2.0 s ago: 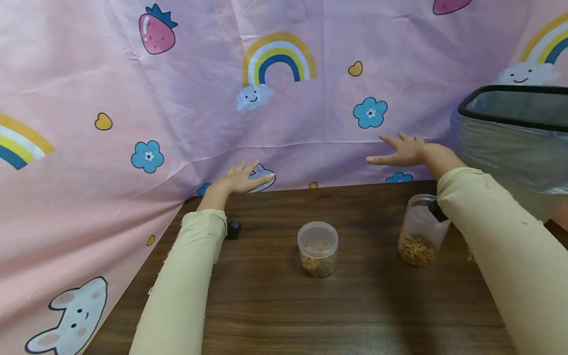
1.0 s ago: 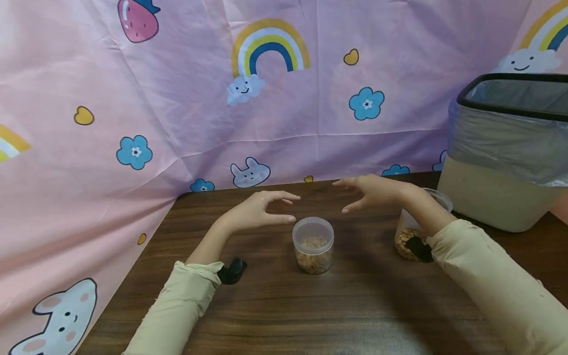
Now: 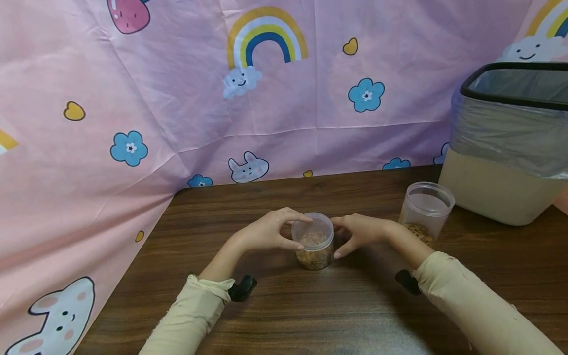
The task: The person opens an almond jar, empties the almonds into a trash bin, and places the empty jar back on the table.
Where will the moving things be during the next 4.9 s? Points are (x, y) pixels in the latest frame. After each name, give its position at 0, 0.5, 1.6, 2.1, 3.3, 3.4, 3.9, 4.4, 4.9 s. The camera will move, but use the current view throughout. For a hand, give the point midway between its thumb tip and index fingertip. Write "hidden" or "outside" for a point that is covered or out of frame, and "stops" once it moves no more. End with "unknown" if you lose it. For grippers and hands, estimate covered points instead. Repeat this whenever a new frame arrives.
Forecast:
short clear plastic almond jar: (313, 245) (313, 244) (330, 219) (338, 211) (343, 207) (344, 204) (347, 203) stops
clear lid of the short jar: (312, 230) (313, 231) (320, 219) (320, 209) (326, 205) (327, 202) stops
left hand: (299, 234) (299, 234) (315, 221) (316, 210) (319, 201) (318, 203) (321, 197) stops
right hand: (319, 240) (311, 241) (328, 225) (327, 211) (334, 209) (334, 206) (338, 204) stops

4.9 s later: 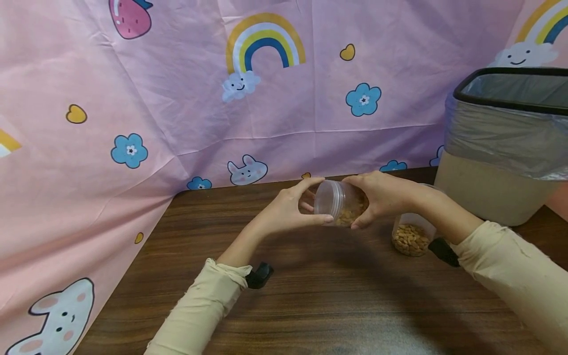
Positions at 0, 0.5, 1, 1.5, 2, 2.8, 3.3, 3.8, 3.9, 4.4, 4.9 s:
clear lid of the short jar: (328, 202) (329, 202) (329, 205) (330, 204) (328, 203) (317, 207) (307, 232) (306, 242) (304, 243) (298, 251) (298, 253)
left hand: (319, 199) (320, 202) (322, 203) (320, 205) (320, 202) (310, 204) (300, 228) (299, 239) (296, 241) (285, 250) (285, 253)
right hand: (335, 205) (337, 205) (337, 206) (337, 206) (337, 205) (339, 207) (343, 207) (343, 206) (343, 206) (343, 206) (350, 200)

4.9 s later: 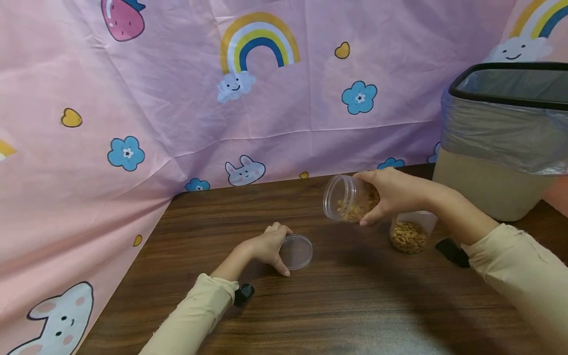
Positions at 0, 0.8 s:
short clear plastic almond jar: (351, 199) (417, 151)
left hand: (283, 252) (323, 198)
right hand: (346, 199) (408, 148)

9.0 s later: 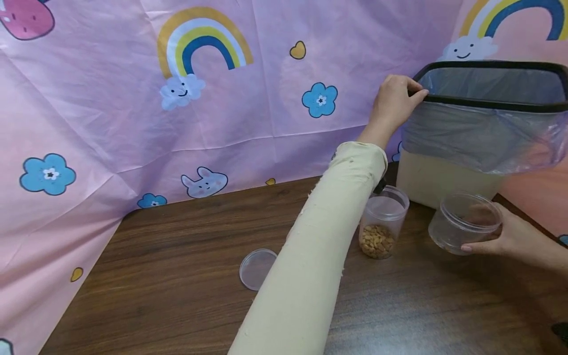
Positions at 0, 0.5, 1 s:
right hand: (459, 221) (454, 233) unknown

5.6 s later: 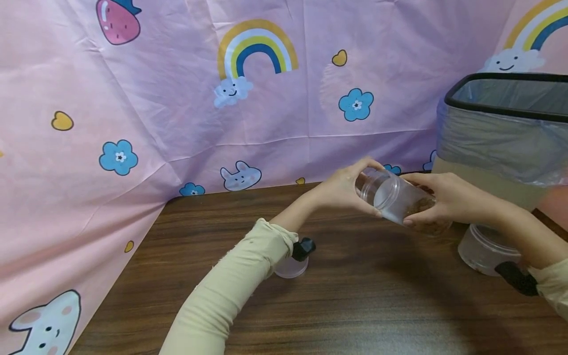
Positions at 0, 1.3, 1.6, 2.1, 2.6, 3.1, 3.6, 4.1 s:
left hand: (374, 192) (364, 188) stops

